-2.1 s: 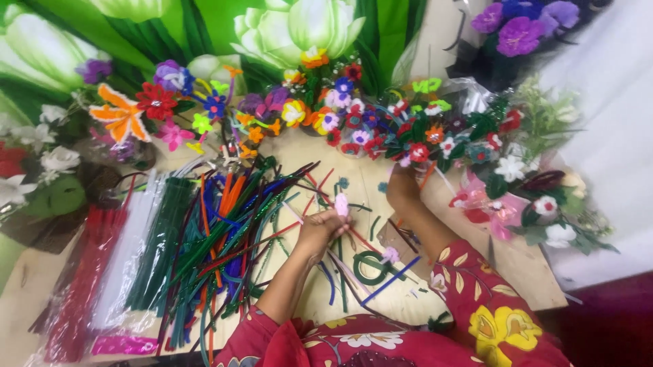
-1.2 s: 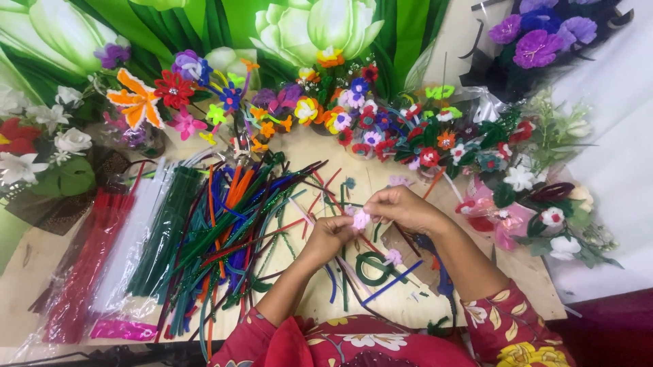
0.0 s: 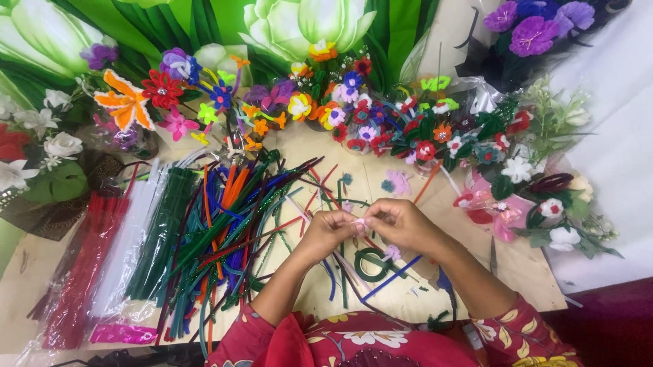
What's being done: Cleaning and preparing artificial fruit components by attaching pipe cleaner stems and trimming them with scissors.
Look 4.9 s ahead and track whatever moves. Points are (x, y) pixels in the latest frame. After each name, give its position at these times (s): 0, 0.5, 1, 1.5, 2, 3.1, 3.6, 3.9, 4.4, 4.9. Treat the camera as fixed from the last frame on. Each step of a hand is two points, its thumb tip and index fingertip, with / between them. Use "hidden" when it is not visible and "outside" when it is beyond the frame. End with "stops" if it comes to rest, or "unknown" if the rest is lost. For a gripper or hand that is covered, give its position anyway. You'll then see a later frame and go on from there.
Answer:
pink pipe cleaner petal: (360, 223) (366, 224) (372, 234) (371, 231) (365, 247) (367, 221) (367, 230) (356, 210) (344, 204) (352, 194)
left hand: (366, 227)/(367, 222) (371, 225)/(373, 221) (379, 239)/(382, 233) (373, 233)/(377, 232) (371, 247)/(375, 246) (368, 209)/(369, 213) (355, 218)/(362, 216) (355, 222)/(361, 218) (341, 220)/(345, 212) (352, 212)/(353, 206)
right hand: (366, 223)/(360, 222) (369, 220)/(366, 222) (375, 225)/(374, 232) (379, 233)/(370, 228) (379, 245)/(376, 245) (368, 228)/(365, 228) (369, 236)/(367, 238) (359, 216)/(355, 220) (400, 184)/(400, 181) (387, 197)/(387, 188)

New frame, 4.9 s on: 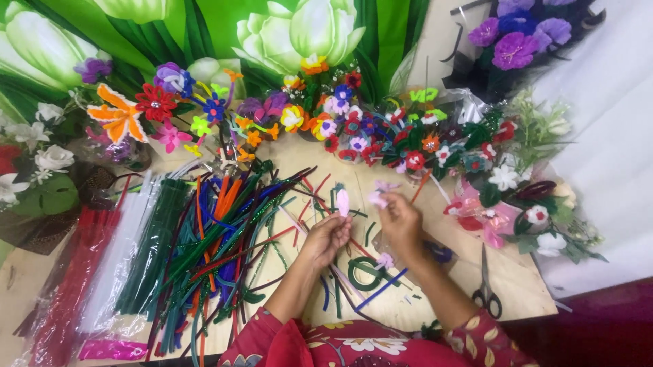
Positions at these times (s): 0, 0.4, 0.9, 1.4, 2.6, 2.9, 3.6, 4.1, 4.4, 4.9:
pink pipe cleaner petal: (343, 203) (346, 202) (359, 210) (357, 213) (373, 217) (374, 221) (344, 219) (345, 218) (344, 218) (345, 210)
pink pipe cleaner petal: (377, 199) (372, 206) (376, 208) (376, 211) (376, 238) (370, 240) (336, 232) (343, 231) (342, 230) (335, 215)
left hand: (343, 220)/(344, 214) (352, 220)/(350, 214) (360, 223)/(361, 218) (361, 227)/(362, 220) (371, 241)/(370, 233) (374, 242)/(376, 237) (351, 232)/(347, 230) (354, 234)/(353, 228) (356, 235)/(354, 232) (339, 226)/(339, 223)
right hand: (377, 205)/(377, 196) (371, 223)/(373, 216) (369, 223)/(382, 214) (368, 227)/(379, 220) (366, 241)/(369, 233) (367, 242)/(369, 237) (349, 239)/(352, 225) (358, 236)/(354, 231) (355, 240)/(351, 231) (384, 206)/(385, 204)

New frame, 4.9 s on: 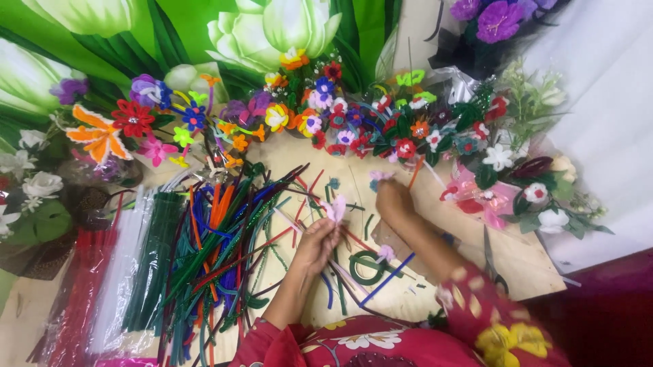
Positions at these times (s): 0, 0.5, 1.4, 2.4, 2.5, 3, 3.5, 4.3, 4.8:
pink pipe cleaner petal: (339, 206) (324, 206) (354, 202) (329, 210) (332, 211) (335, 211) (335, 202) (338, 200) (334, 206)
pink pipe cleaner petal: (330, 212) (317, 214) (350, 217) (313, 222) (315, 222) (320, 219) (320, 213) (331, 216) (324, 225)
pink pipe cleaner petal: hidden hidden (366, 218) (341, 231) (344, 231) (346, 232) (350, 223) (357, 231) (347, 244)
pink pipe cleaner petal: (380, 175) (380, 175) (380, 175) hidden hidden hidden (362, 182) (363, 202) (357, 208)
left hand: (335, 223)/(335, 220) (322, 224)/(319, 223) (353, 222)/(352, 218) (328, 229)/(327, 223) (331, 229)/(332, 223) (333, 230)/(331, 227) (335, 221)/(332, 222) (343, 219)/(342, 213) (342, 227)/(340, 212)
right hand: (381, 196)/(382, 195) (384, 187)/(386, 183) (368, 214)/(364, 217) (384, 177)/(382, 177) (385, 177)/(383, 180) (375, 177)/(376, 179) (364, 187)/(360, 193) (360, 204)/(354, 212) (350, 213)/(346, 225)

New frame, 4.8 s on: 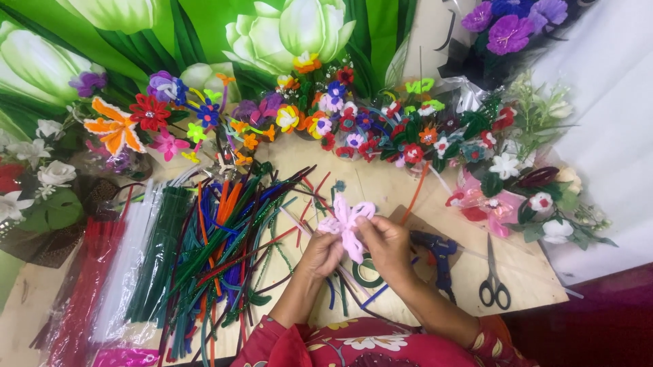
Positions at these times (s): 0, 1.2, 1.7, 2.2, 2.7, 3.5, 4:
pink pipe cleaner petal: (341, 208) (349, 212) (342, 212) (367, 195) (354, 177) stops
pink pipe cleaner petal: (330, 225) (348, 235) (336, 236) (366, 221) (346, 213) stops
pink pipe cleaner petal: (352, 246) (370, 241) (356, 244) (373, 208) (356, 204) stops
pink pipe cleaner petal: (362, 211) (366, 209) (360, 210) (376, 205) (376, 186) stops
long pink pipe cleaner: (342, 270) (342, 270) (342, 270) (342, 270) (325, 248) (307, 228) (369, 248)
left hand: (347, 229)/(345, 214) (354, 233)/(356, 221) (347, 234)/(349, 224) (362, 213)/(364, 202) (309, 230)/(308, 225) (315, 244)/(317, 240) (336, 239)/(337, 234)
right hand: (356, 215)/(351, 226) (365, 235)/(354, 231) (368, 238)/(360, 221) (358, 203)/(373, 193) (382, 214)/(383, 208) (329, 260)/(334, 260) (364, 246)/(362, 247)

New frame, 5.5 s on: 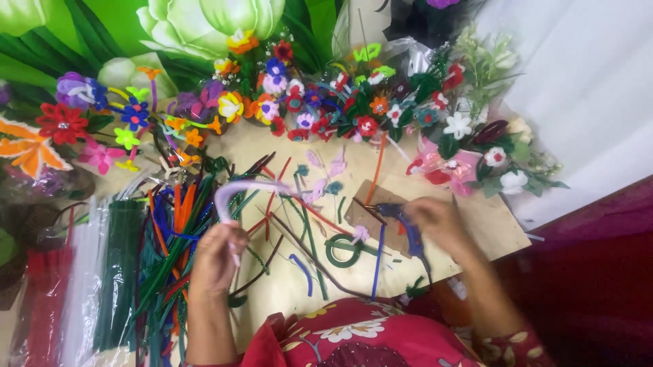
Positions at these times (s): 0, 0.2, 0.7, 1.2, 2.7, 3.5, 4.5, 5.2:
long pink pipe cleaner: (237, 186) (221, 183) (206, 190) (224, 197) (236, 199) (238, 203) (277, 203) (312, 194)
orange pipe cleaner piece: (377, 168) (377, 168) (377, 168) (377, 168) (398, 206) hidden (354, 188) (354, 188)
translucent glue stick: hidden hidden hidden hidden (452, 220) (398, 221) (340, 225) (349, 162)
left hand: (232, 229)/(241, 226) (215, 228)/(224, 221) (205, 240)/(212, 233) (217, 243)/(224, 235) (232, 242)/(239, 234) (236, 243)/(242, 235) (284, 217)/(293, 208) (306, 237)/(319, 226)
right hand: (410, 214)/(406, 210) (454, 206)/(454, 207) (435, 206)/(434, 205) (440, 190)/(439, 189) (446, 175)/(446, 171) (425, 235)/(422, 222) (376, 231)/(367, 225) (345, 201)/(340, 195)

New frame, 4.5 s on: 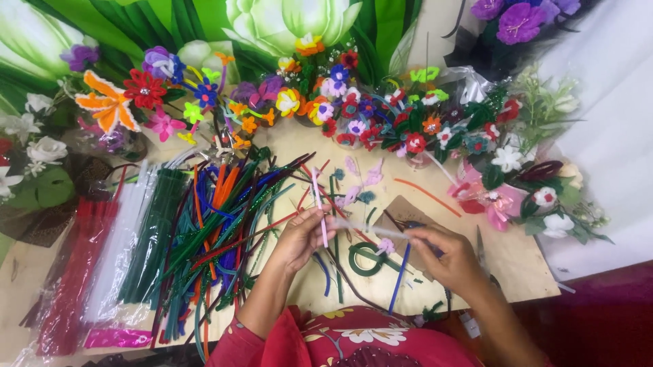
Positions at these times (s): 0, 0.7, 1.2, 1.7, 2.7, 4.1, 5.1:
long pink pipe cleaner: (318, 199) (357, 196) (387, 191) (396, 191) (480, 178) (447, 237) (405, 175)
translucent glue stick: (375, 231) (397, 174) (405, 173) (375, 168) (273, 188) (278, 197) (278, 197)
thin wooden skewer: (327, 240) (327, 240) (327, 240) (327, 240) (327, 240) (327, 240) (414, 183)
left hand: (322, 213)/(331, 207) (340, 236)/(354, 229) (360, 252)/(372, 248) (356, 246)/(366, 240) (272, 256)/(277, 247) (323, 256)/(320, 259) (356, 237)/(371, 239)
right hand: (412, 243)/(405, 237) (391, 208)/(387, 202) (359, 209)/(356, 225) (368, 213)/(363, 204) (469, 229)/(459, 223) (452, 250)/(442, 244) (396, 186)/(397, 204)

